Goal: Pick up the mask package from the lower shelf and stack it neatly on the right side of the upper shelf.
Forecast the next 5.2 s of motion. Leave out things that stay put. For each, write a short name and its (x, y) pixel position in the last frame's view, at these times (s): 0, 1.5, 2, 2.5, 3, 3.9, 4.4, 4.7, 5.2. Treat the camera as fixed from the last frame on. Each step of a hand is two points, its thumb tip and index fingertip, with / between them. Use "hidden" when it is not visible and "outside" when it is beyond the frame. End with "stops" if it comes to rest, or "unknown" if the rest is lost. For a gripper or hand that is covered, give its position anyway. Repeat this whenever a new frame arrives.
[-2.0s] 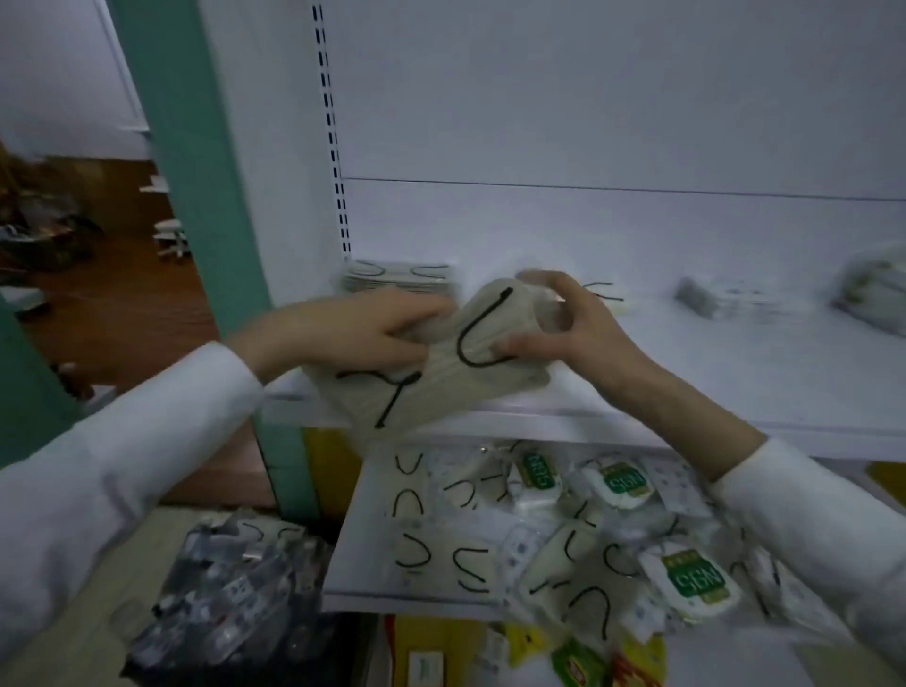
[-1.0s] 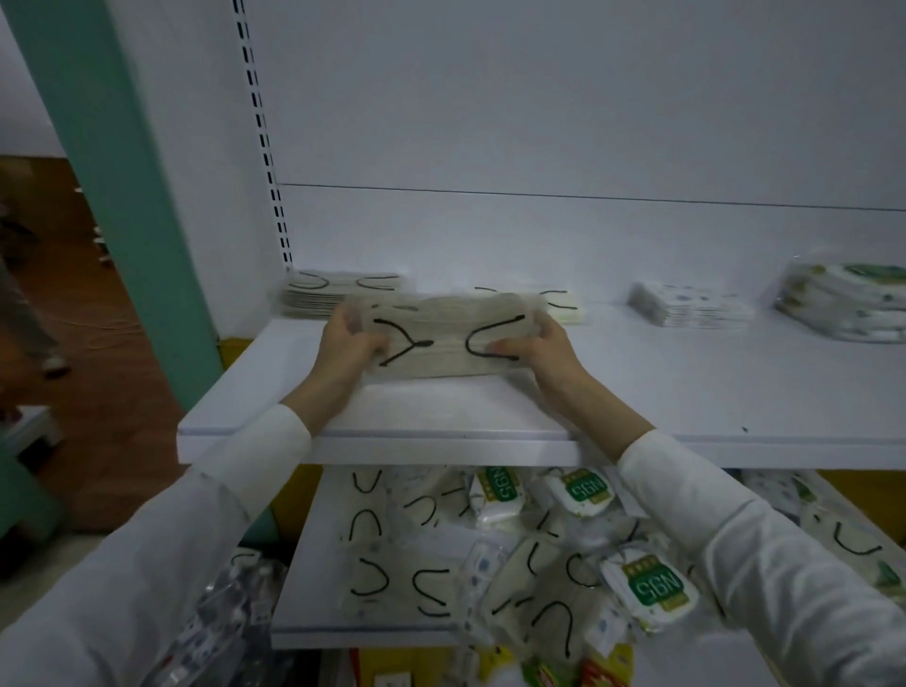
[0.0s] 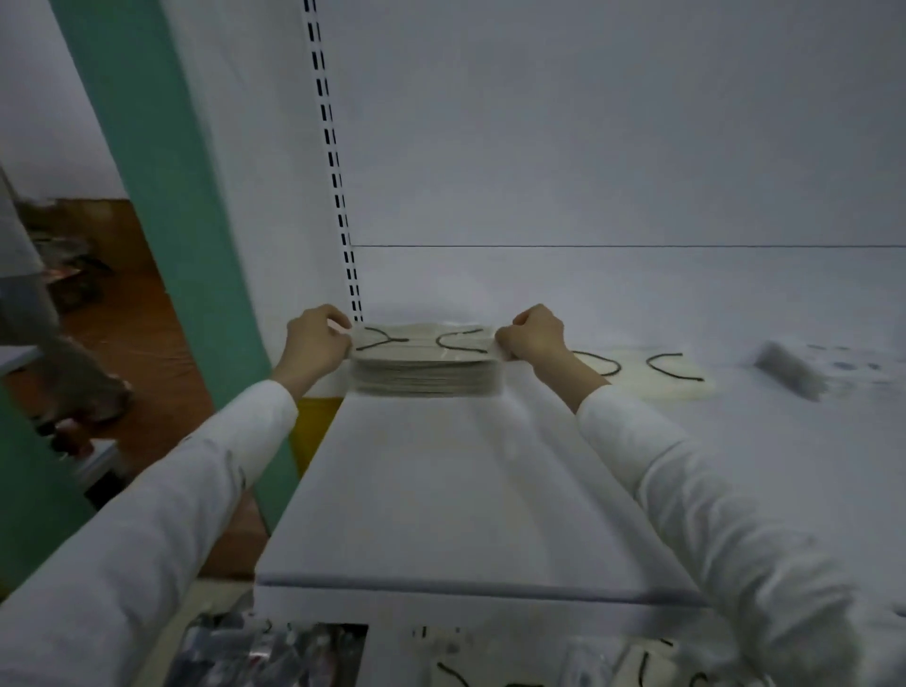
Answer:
bunch of gray wrapped masks: (425, 343) (456, 371) stops
N95 mask package: outside outside outside outside outside outside outside outside (536, 674)
N95 mask package: (591, 576) (591, 576) (591, 576) (591, 576) (591, 576) (591, 576) (591, 576) (591, 576) (643, 582)
left hand: (343, 343)/(351, 329) (472, 371)/(483, 360) outside outside outside outside outside/(561, 680) outside/(485, 665) (513, 660)/(508, 652)
right hand: (510, 340)/(515, 331) (556, 362)/(545, 342) outside outside outside outside (635, 613)/(633, 637) (587, 601)/(588, 613) (659, 591)/(670, 597)

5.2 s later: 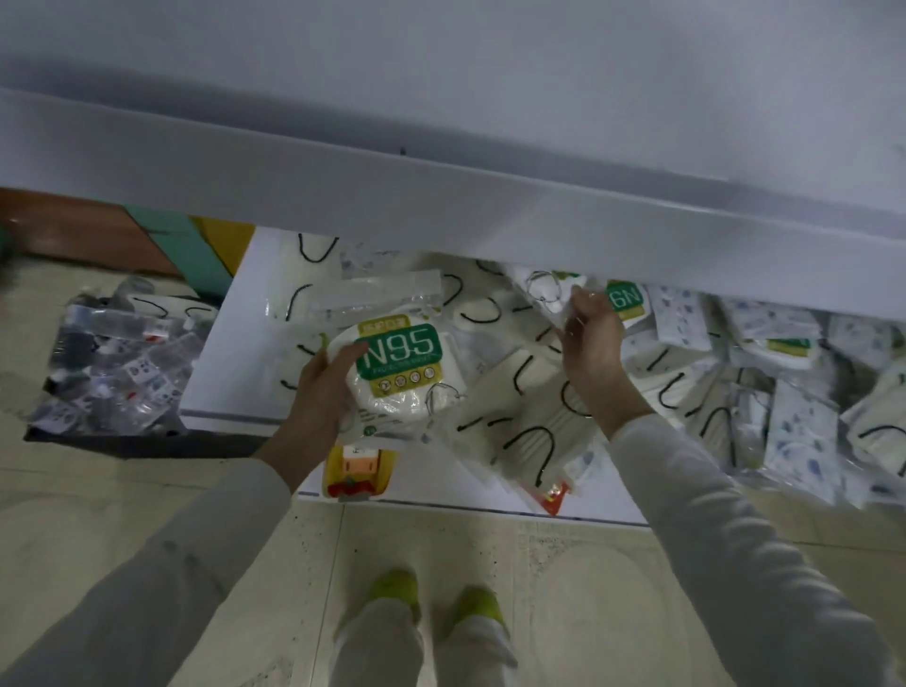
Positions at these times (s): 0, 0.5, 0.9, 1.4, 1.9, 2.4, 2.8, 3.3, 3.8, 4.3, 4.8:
N95 mask package: (549, 288) (466, 355) (457, 362) (437, 375) (467, 371) (422, 376) hidden hidden hidden hidden hidden
N95 mask package: (623, 302) (623, 302) (623, 302) (623, 302) (578, 321) (601, 338) (475, 387) (431, 366) hidden hidden hidden
left hand: (365, 345)/(366, 339) (391, 322)/(444, 332) (445, 361)/(443, 341) (427, 378)/(418, 349) (459, 372)/(448, 346) (415, 365)/(397, 333) (342, 317)/(406, 321) (354, 355)/(382, 270) unknown
right hand: (565, 297)/(575, 301) (527, 361)/(543, 364) (558, 347)/(554, 351) (604, 326)/(610, 328) (616, 329)/(622, 318) (656, 315)/(646, 295) (522, 307)/(506, 289) (512, 306)/(538, 246) unknown

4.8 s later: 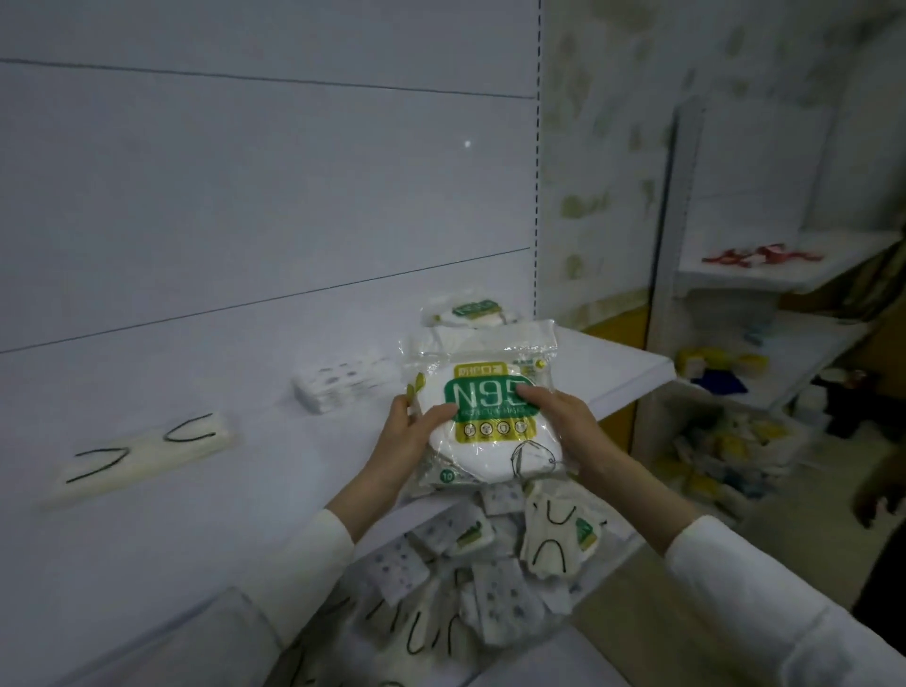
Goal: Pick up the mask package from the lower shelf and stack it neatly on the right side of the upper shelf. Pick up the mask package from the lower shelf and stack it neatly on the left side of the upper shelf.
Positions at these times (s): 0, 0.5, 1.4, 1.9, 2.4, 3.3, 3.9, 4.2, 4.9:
N95 mask package: (488, 411) (609, 351) (553, 304) (527, 309) stops
cream wrapped masks with black loops: (553, 534) (553, 534) (553, 534) (553, 534) (553, 534) (553, 534) (553, 534) (558, 529) (587, 503)
left hand: (451, 404)/(432, 392) (594, 342)/(570, 340) (571, 316)/(549, 308) (549, 329)/(517, 302) (560, 320)/(544, 315) (631, 403)/(642, 396) (551, 564)/(554, 566) (546, 535)/(528, 530) (543, 539)/(541, 539)
right hand: (515, 393)/(507, 399) (639, 329)/(630, 339) (568, 290)/(562, 299) (540, 297)/(535, 310) (542, 281)/(549, 296) (619, 374)/(609, 377) (587, 520)/(597, 530) (567, 524)/(577, 536) (596, 494)/(588, 488)

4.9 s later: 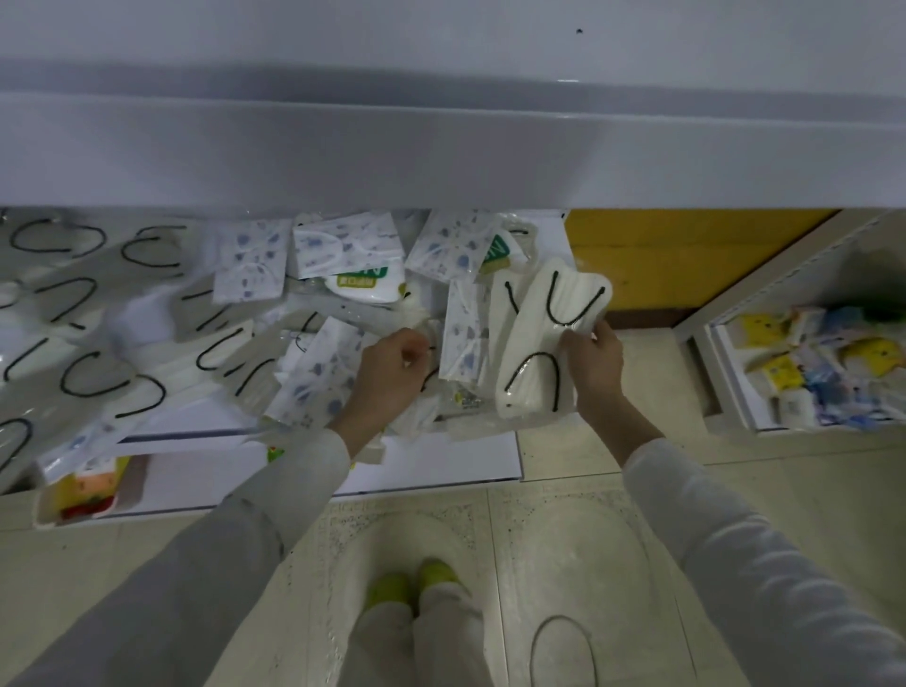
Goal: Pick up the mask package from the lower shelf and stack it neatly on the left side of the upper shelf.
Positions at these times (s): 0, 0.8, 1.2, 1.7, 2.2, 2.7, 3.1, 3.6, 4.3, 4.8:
cream wrapped masks with black loops: (545, 340) (535, 345) (512, 376) (423, 398) hidden outside hidden outside outside outside
left hand: (423, 352)/(427, 347) (462, 341)/(460, 337) (475, 318)/(436, 285) (307, 360)/(298, 349) unknown
right hand: (568, 338)/(564, 322) (534, 349)/(542, 335) (510, 378)/(501, 350) (500, 400)/(486, 351) unknown

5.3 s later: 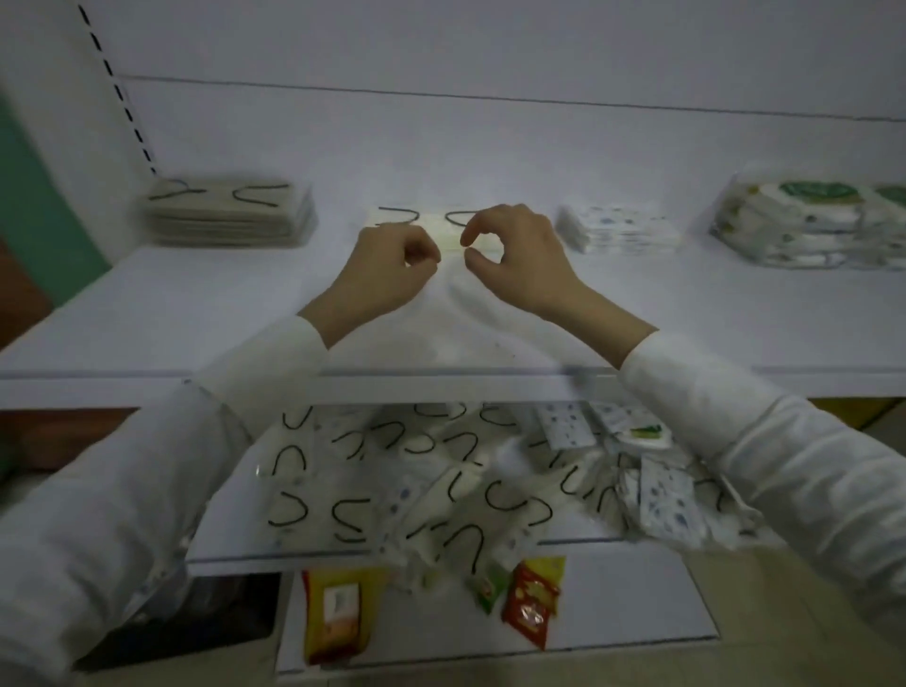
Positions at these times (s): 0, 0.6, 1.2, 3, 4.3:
gray wrapped mask with black loops: (481, 524) (481, 524) (481, 524) (403, 503) hidden
gray wrapped mask with black loops: (478, 432) (478, 432) (478, 432) (478, 431) (393, 493)
left hand: (426, 255)/(437, 255) (450, 465)/(463, 454) (396, 552)/(404, 554) (401, 501)/(402, 489) (403, 492)/(395, 483)
right hand: (471, 246)/(464, 238) (535, 482)/(515, 475) (497, 555)/(491, 575) (497, 436)/(501, 440) (421, 471)/(414, 458)

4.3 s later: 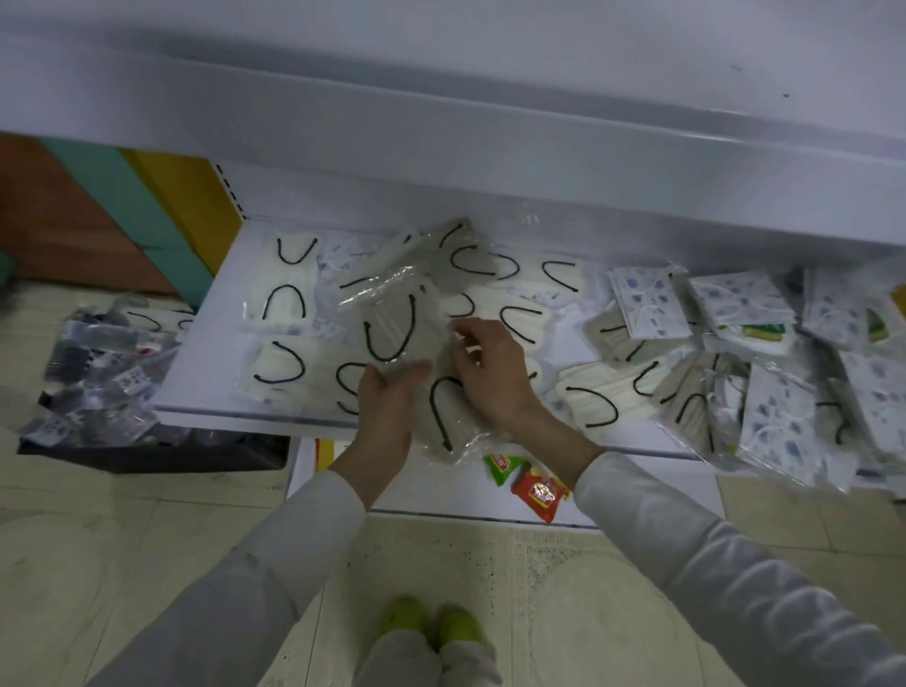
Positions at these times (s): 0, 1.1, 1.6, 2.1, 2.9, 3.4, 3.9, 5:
gray wrapped mask with black loops: (416, 365) (291, 341) (280, 345) (321, 339) hidden hidden hidden hidden
gray wrapped mask with black loops: (436, 263) (418, 252) (414, 268) (409, 292) (443, 496) hidden outside outside
left hand: (432, 368)/(422, 354) (302, 348)/(291, 335) (303, 352)/(293, 340) (322, 333)/(331, 324) (459, 490)/(403, 397) unknown
right hand: (459, 343)/(451, 324) (448, 253)/(458, 258) unknown

